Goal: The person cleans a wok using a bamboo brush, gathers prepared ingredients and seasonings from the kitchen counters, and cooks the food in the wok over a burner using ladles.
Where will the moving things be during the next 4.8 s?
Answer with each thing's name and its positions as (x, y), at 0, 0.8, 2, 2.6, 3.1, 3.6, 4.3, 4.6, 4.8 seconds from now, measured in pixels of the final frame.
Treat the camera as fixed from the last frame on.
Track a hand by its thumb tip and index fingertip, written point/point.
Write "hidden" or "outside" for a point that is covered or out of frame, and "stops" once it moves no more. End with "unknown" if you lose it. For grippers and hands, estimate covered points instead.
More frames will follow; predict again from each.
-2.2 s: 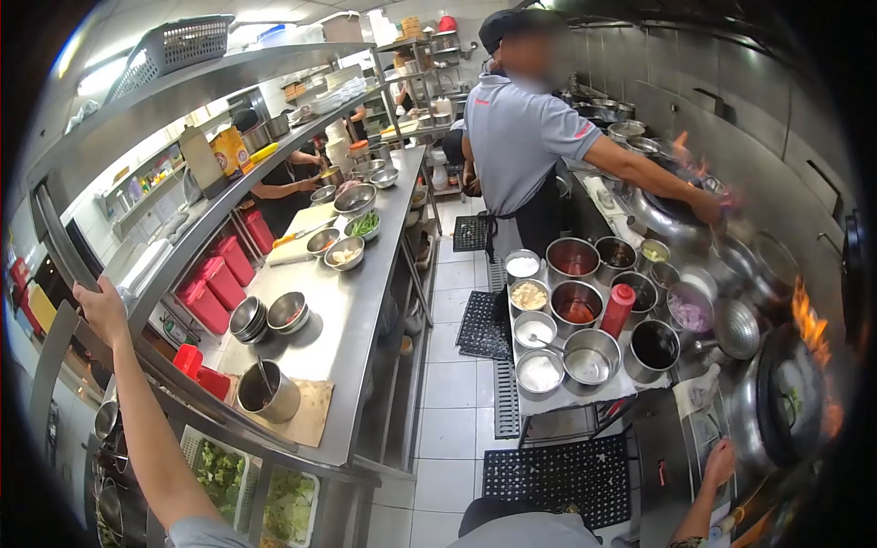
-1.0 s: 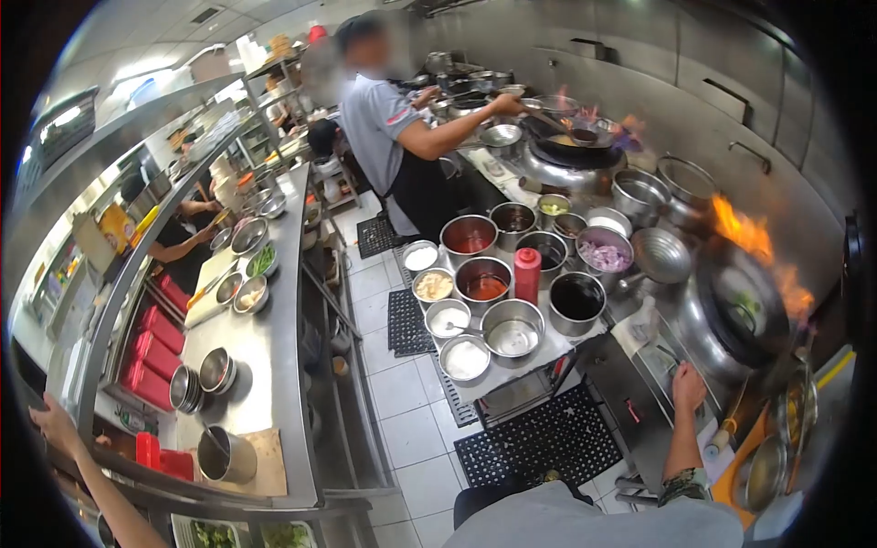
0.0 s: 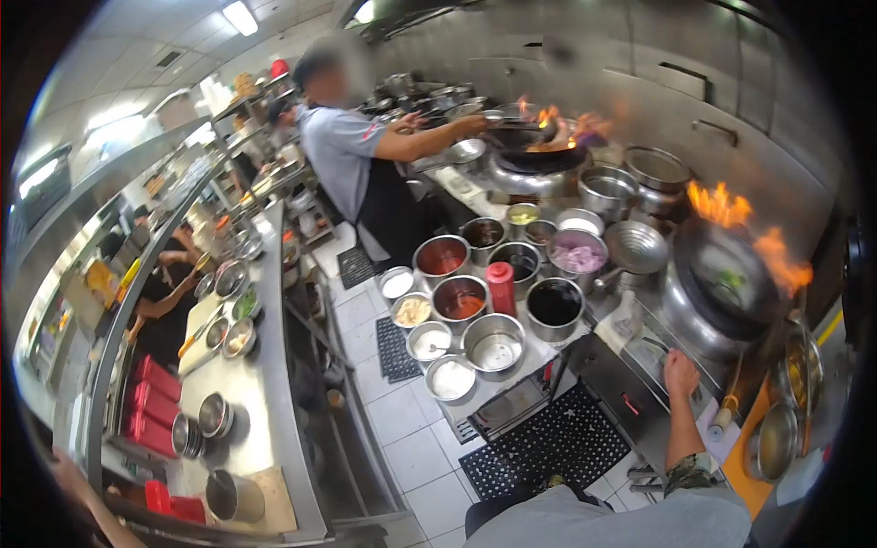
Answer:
right hand: (675, 352)/(677, 360) (631, 318)/(613, 302) (199, 342)/(160, 325) (272, 384)/(276, 383) (277, 380)/(281, 382) (279, 383)/(283, 385) (302, 440)/(306, 442) (312, 462)/(316, 464) (308, 454)/(312, 456)

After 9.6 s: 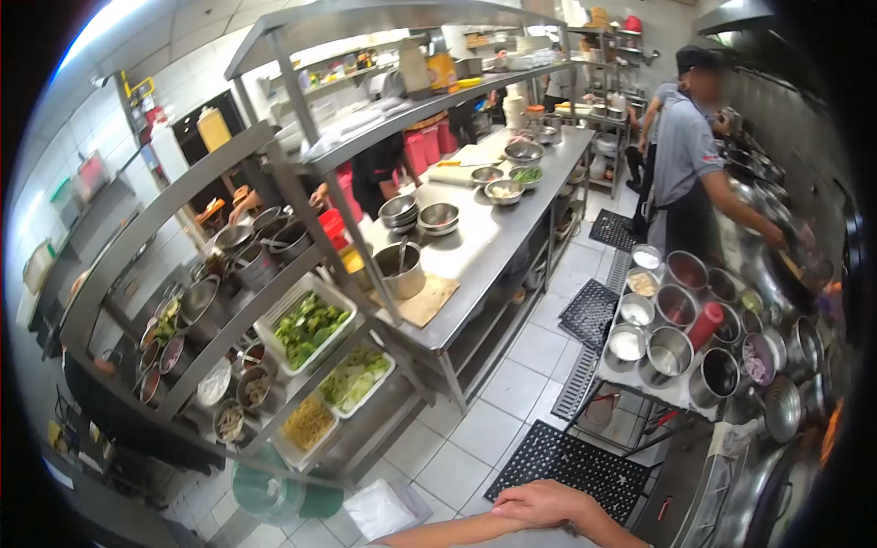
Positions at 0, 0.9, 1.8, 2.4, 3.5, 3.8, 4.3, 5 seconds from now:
left hand: (564, 521)/(573, 508) (621, 490)/(632, 478) (594, 494)/(613, 485) (666, 511)/(678, 506) (707, 511)/(713, 508) (716, 490)/(722, 486) (731, 463)/(738, 457) (735, 442)/(736, 433)
right hand: (500, 511)/(502, 508) (580, 450)/(574, 452) (561, 426)/(562, 434) (726, 519)/(735, 510) unknown

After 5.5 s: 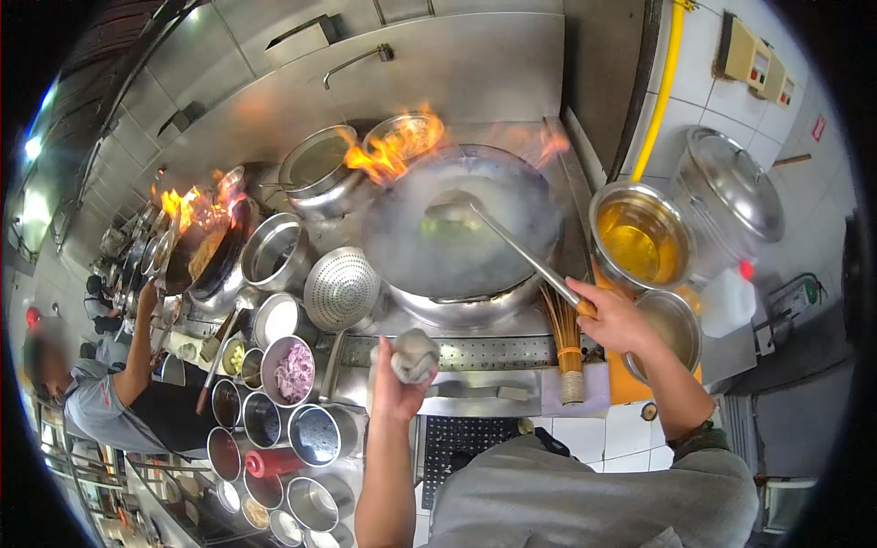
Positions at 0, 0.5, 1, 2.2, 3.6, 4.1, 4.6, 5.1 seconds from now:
black wok: (462, 223) (462, 227) (454, 250) (459, 207) (465, 222) (451, 226) stops
steel ladle with wooden handle: (513, 245) (547, 187) (474, 179) (360, 116) (611, 248) (515, 169) (433, 253) (253, 489)
grey cloth: (412, 356) (460, 315) (427, 380) (409, 374) (463, 315) (386, 374) (368, 414) (357, 473)
small portion of broccoli florets: (441, 226) (456, 235) (449, 261) (345, 296) (345, 296) (345, 296) (345, 296) hidden
left hand: (379, 340)/(413, 337) (454, 292)/(466, 289) (420, 359)/(438, 347) (399, 350)/(435, 336) (458, 289)/(471, 292) (399, 370)/(392, 364) (385, 401)/(351, 396) outside
right hand: (589, 319)/(574, 281) (593, 268)/(584, 234) (567, 217)/(545, 187) (479, 72)/(430, 69) (651, 336)/(646, 304) (606, 258)/(594, 214) (548, 265)/(524, 265) (372, 450)/(364, 465)

